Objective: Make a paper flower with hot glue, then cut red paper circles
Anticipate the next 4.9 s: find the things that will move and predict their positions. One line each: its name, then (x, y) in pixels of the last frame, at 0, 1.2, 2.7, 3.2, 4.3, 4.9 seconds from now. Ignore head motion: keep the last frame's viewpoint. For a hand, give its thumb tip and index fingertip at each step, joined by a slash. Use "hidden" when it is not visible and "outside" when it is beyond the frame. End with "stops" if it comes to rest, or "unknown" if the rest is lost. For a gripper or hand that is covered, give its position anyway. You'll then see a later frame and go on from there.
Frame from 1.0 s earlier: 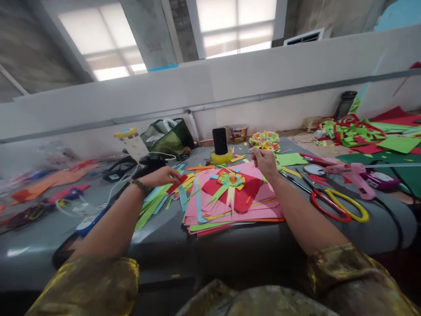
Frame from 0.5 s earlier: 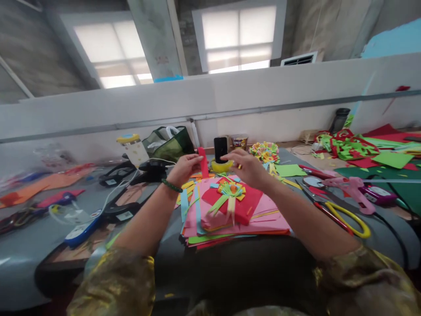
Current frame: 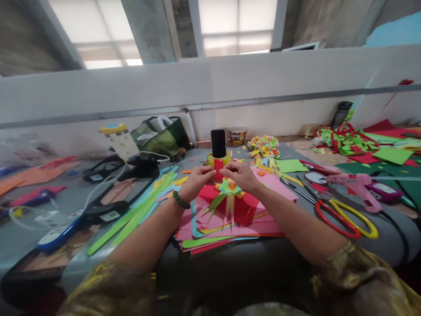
red paper strip: (218, 169) (217, 169) (223, 178) (222, 177) (225, 184) (227, 188)
red and yellow scissors: (324, 206) (324, 206) (349, 206) (308, 229) (267, 237) (263, 232)
left hand: (223, 173)/(219, 175) (223, 167)/(215, 173) (229, 179)/(224, 177) (228, 173)/(230, 177) (229, 179)/(230, 187) (232, 184)/(232, 195)
right hand: (218, 170)/(223, 176) (217, 179)/(225, 172) (355, 220)/(357, 200) (390, 258)/(295, 215) (321, 243)/(267, 256) (300, 223)/(259, 231)

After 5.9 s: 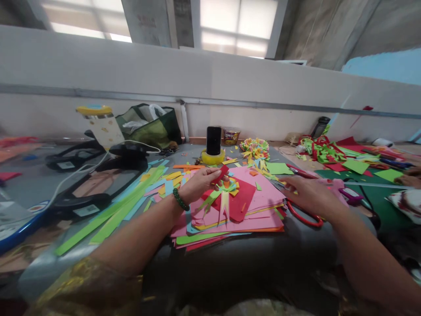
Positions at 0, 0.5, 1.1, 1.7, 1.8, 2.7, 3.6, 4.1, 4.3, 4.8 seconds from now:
red paper strip: (221, 173) (222, 177) (223, 173) (231, 165) (230, 167) (227, 179) (230, 183) (232, 190) (232, 194) (232, 205)
red paper strip offcut: hidden hidden hidden (203, 170) hidden hidden hidden hidden hidden (196, 178)
left hand: (228, 172)/(228, 176) (229, 175)/(228, 179) (220, 168)/(223, 175) (209, 169)/(203, 173) (210, 170)/(205, 170) (234, 184)/(227, 189) (230, 177)/(225, 180) (234, 187)/(232, 180) (230, 193)/(233, 195) (227, 201)/(237, 203)
right hand: (280, 190)/(275, 187) (221, 170)/(228, 173) (226, 175)/(228, 167) (234, 165)/(237, 165) (233, 166)/(237, 165) (230, 184)/(234, 186) (233, 175)/(234, 178) (235, 194)/(234, 184) (239, 188)/(238, 181) (340, 188)/(345, 198)

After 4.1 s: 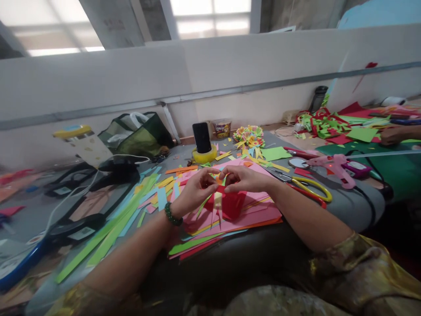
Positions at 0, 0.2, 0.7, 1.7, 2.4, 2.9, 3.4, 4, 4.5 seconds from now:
red paper strip: (221, 189) (222, 193) (227, 203) (236, 201) (235, 201) (230, 187) (217, 167) (221, 170) (214, 162)
pink hot glue gun: (334, 165) (334, 165) (334, 165) (253, 187) (246, 186) (283, 164) (321, 164) (322, 169) (322, 169)
left hand: (222, 186)/(220, 177) (220, 191)/(224, 193) (221, 199)/(233, 199) (225, 199)/(236, 202) (228, 202)/(234, 206) (218, 189)/(232, 183) (207, 173)/(212, 163) (212, 174)/(216, 165) (209, 170)/(206, 157)
right hand: (224, 192)/(223, 182) (229, 185)/(227, 177) (341, 165)/(349, 175) (256, 198)/(284, 205) (251, 197)/(279, 202) (288, 171)/(306, 185) (314, 167)/(333, 182) unknown

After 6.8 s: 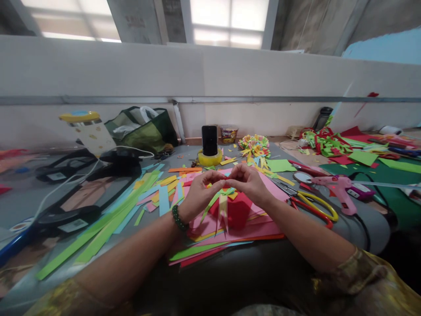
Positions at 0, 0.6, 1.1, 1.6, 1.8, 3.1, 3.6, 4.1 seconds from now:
red paper strip: (226, 183) (211, 173) (201, 189) (201, 201) (201, 201) (207, 200) stops
pink hot glue gun: (337, 188) (337, 188) (336, 186) (335, 185) (334, 184) (235, 184) stops
left hand: (228, 182)/(225, 183) (213, 169)/(209, 173) (208, 196)/(208, 198) (204, 210)/(201, 211) stops
right hand: (223, 181)/(234, 178) (246, 169)/(252, 178) (305, 166)/(306, 168) unknown

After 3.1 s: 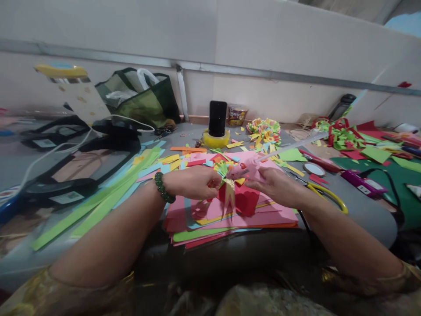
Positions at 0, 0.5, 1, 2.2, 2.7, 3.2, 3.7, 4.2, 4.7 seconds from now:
red paper strip: (214, 183) (213, 184) (216, 185) (218, 160) (230, 165) (228, 156) (224, 158) (222, 176) (221, 176)
pink hot glue gun: (246, 169) (246, 171) (246, 172) (343, 177) (348, 180) stops
left hand: (211, 192)/(209, 193) (210, 193)/(209, 194) (210, 193)/(209, 194) (226, 155)/(217, 160) (233, 162)/(226, 165) (233, 162)/(224, 158) (225, 169)/(224, 165) (221, 178)/(218, 176) (218, 178)/(217, 176)
right hand: (241, 181)/(254, 185) (241, 182)/(256, 186) (241, 182)/(257, 186) (339, 185)/(361, 197) (234, 162)/(235, 162) (226, 159)/(233, 154) (229, 162)/(229, 161) (237, 174)/(225, 175) (233, 178)/(222, 178)

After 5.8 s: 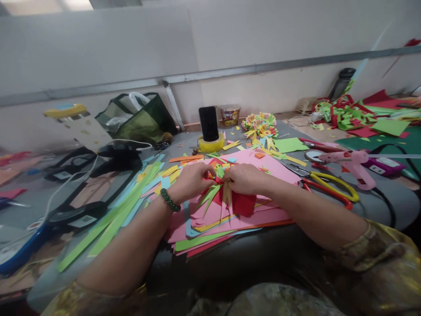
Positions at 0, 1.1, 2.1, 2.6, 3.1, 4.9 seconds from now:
multicolored paper flower with tails: (220, 172) (218, 172) (226, 172) (221, 167) (222, 168) (207, 157)
left hand: (212, 180)/(214, 180) (210, 180)/(215, 180) (208, 163)/(208, 160) (219, 165)/(211, 157) (216, 172)/(217, 157) (207, 165)/(210, 156)
right hand: (229, 183)/(226, 187) (229, 181)/(222, 183) (227, 168)/(231, 164) (227, 157)/(222, 150) (226, 135)/(211, 160) (241, 123)/(234, 132)

